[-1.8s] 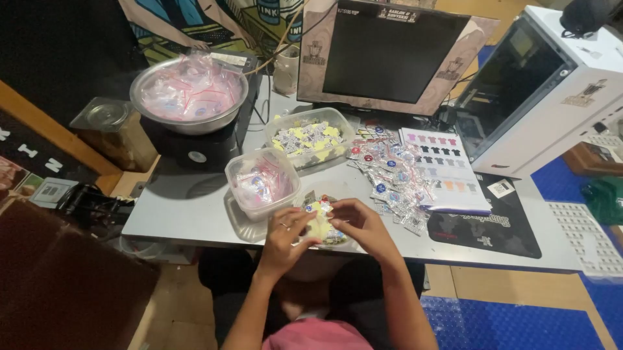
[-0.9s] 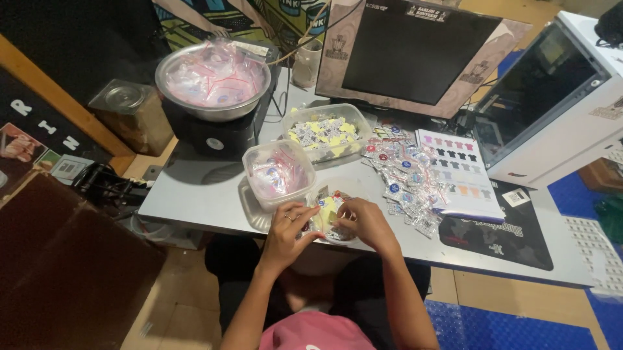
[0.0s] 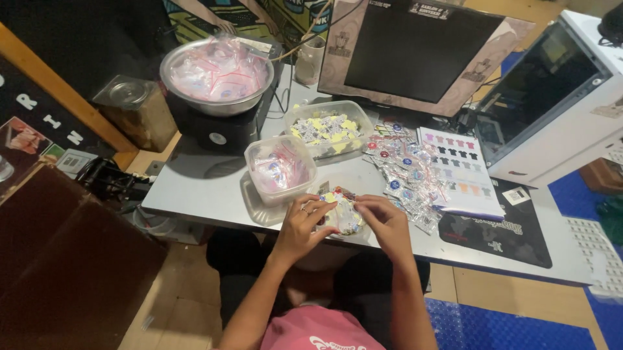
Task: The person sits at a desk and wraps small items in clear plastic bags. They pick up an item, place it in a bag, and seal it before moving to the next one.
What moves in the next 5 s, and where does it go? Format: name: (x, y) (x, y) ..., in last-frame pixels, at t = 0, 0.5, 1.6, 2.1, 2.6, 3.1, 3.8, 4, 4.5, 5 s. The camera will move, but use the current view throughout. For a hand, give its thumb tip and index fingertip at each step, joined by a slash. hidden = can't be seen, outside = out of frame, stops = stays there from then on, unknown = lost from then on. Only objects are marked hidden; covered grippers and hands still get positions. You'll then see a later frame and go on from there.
bunch of small clear bags with red round items: (318, 221) (327, 223) (343, 229) (344, 231) (342, 227) (344, 227) (345, 230) (343, 229) (342, 228) (342, 236)
small grey paper tag: (352, 202) (357, 216) (352, 223) hidden hidden hidden hidden hidden hidden hidden
left hand: (337, 229)/(336, 204) (346, 232)/(344, 207) (351, 238)/(351, 215) (353, 241)/(352, 218) (328, 218)/(326, 199) (334, 224)/(329, 205) (336, 229)/(330, 209) (335, 228)/(329, 209) (332, 226)/(329, 208) (347, 246)/(346, 225)
right hand: (358, 209)/(356, 204) (361, 214)/(367, 213) (350, 228)/(360, 217) (348, 231)/(358, 216) (353, 229)/(362, 207) (356, 234)/(362, 213) (354, 238)/(356, 217) (352, 236)/(353, 216) (352, 231)/(356, 214) (341, 239)/(343, 221)

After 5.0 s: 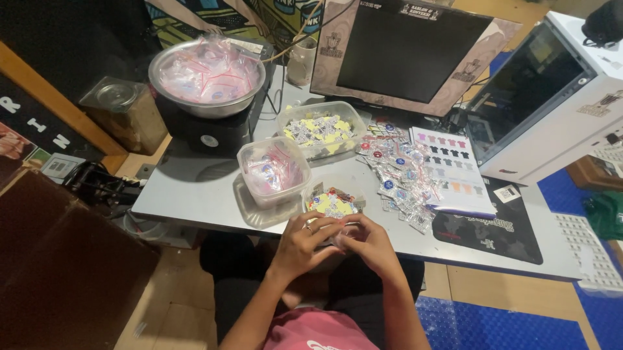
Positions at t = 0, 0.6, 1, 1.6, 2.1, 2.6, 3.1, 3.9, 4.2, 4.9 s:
bunch of small clear bags with red round items: (336, 238) (308, 225) (309, 225) (319, 225) (314, 224) (313, 223) (313, 224) (317, 225) stops
small grey paper tag: hidden hidden hidden hidden hidden hidden hidden (349, 209) (355, 213) (343, 221)
left hand: (341, 248)/(340, 227) (322, 232)/(315, 210) (327, 234)/(316, 211) (338, 233)/(331, 210) (332, 231)/(325, 209) (330, 230)/(322, 208) (331, 230)/(324, 208) (336, 232)/(329, 210) (340, 235)/(333, 213) (340, 235)/(333, 210)
right hand: (335, 242)/(337, 223) (335, 224)/(335, 213) (339, 217)/(342, 212) (350, 208)/(349, 204) (347, 223)/(337, 216) (347, 224)/(333, 211) (341, 221)/(336, 203) (351, 209)/(353, 203) (356, 213)/(357, 207) (346, 225)/(349, 217)

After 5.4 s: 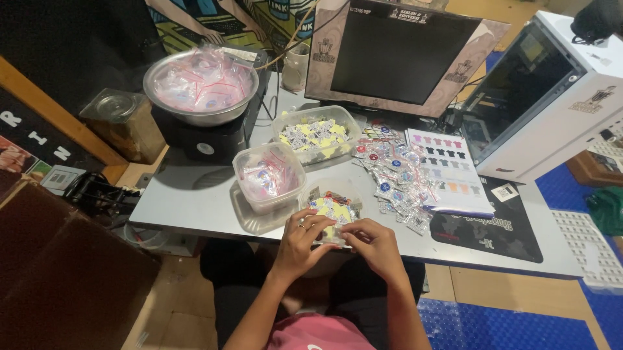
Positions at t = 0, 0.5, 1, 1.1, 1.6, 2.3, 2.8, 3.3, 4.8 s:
bunch of small clear bags with red round items: (322, 235) (328, 236) (330, 237) (330, 237) (329, 233) (332, 237) (335, 238) (336, 240) (338, 247)
left hand: (339, 244)/(335, 222) (339, 245)/(336, 223) (340, 247)/(336, 224) (339, 247)/(335, 224) (319, 228)/(312, 209) (322, 232)/(316, 212) (332, 242)/(323, 218) (335, 243)/(326, 221) (330, 240)/(330, 238)
right hand: (344, 235)/(341, 227) (338, 235)/(338, 226) (336, 236)/(347, 225) (336, 236)/(345, 222) (343, 232)/(352, 219) (341, 234)/(352, 222) (340, 242)/(346, 224) (342, 241)/(347, 226) (340, 245)/(339, 238)

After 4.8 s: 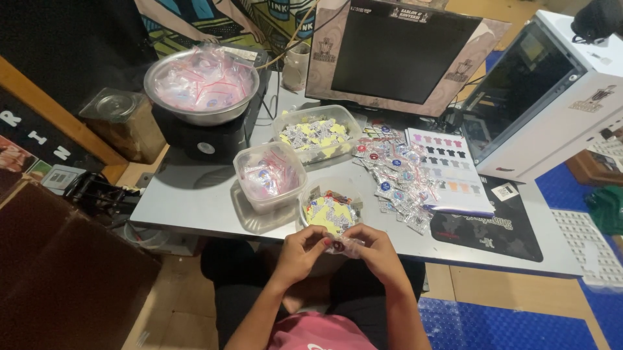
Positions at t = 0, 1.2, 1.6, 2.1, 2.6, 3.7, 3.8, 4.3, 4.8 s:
bunch of small clear bags with red round items: (339, 246) (336, 245) (310, 232) (306, 229) (308, 231) (323, 235) (324, 235) (337, 240) (339, 241)
left hand: (331, 239)/(331, 237) (338, 254)/(340, 229) (327, 242)/(318, 212) (322, 234)/(313, 211) (323, 235)/(317, 212) (338, 243)/(336, 219) (339, 244)/(336, 221) (343, 250)/(343, 227) (345, 251)/(344, 225)
right hand: (341, 245)/(340, 237) (338, 243)/(339, 236) (343, 226)/(344, 220) (333, 247)/(331, 240) (340, 238)/(338, 231) (348, 234)/(344, 227) (349, 236)/(343, 229) (345, 238)/(351, 223) (342, 239)/(347, 226)

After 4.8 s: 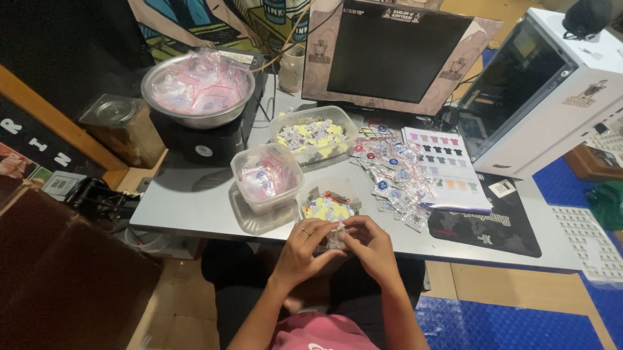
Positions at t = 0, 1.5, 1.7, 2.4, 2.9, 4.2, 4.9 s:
left hand: (342, 249)/(339, 223) (328, 239)/(319, 214) (330, 240)/(320, 214) (333, 242)/(323, 223) (335, 243)/(333, 235) (326, 240)/(329, 234) (341, 265)/(332, 229)
right hand: (338, 237)/(343, 224) (344, 237)/(349, 232) (340, 238)/(347, 235) (341, 238)/(342, 231) (342, 240)/(340, 234) (339, 242)/(337, 234) (338, 243)/(337, 246)

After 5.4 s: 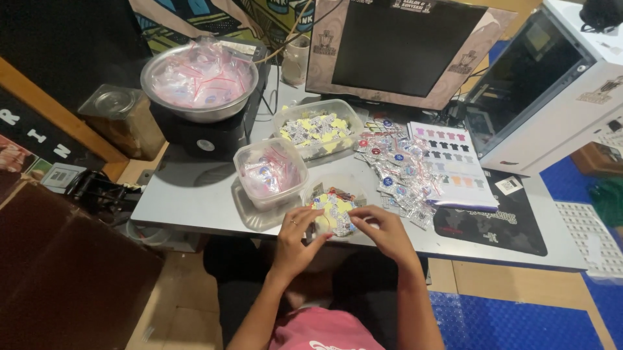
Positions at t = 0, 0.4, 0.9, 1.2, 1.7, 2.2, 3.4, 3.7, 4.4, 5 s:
bunch of small clear bags with red round items: (310, 230) (311, 227) (312, 227) (318, 229) (327, 232) (334, 233) stops
small grey paper tag: hidden hidden (343, 213) (347, 213) (344, 221) (343, 228) hidden hidden hidden hidden
left hand: (330, 233)/(323, 211) (329, 231)/(322, 208) (328, 231)/(322, 209) (336, 234)/(328, 211) (344, 239)/(338, 216) (343, 243)/(344, 221) (339, 243)/(329, 210) (338, 241)/(326, 208) (331, 236)/(326, 223) (329, 234)/(323, 223)
right hand: (350, 220)/(348, 212) (340, 234)/(343, 222) (342, 218)/(345, 212) (348, 213)/(355, 211) (345, 224)/(353, 221) (342, 236)/(348, 232) (345, 241)/(352, 230) (346, 239)/(351, 222) (346, 239)/(345, 229) (346, 238)/(344, 229)

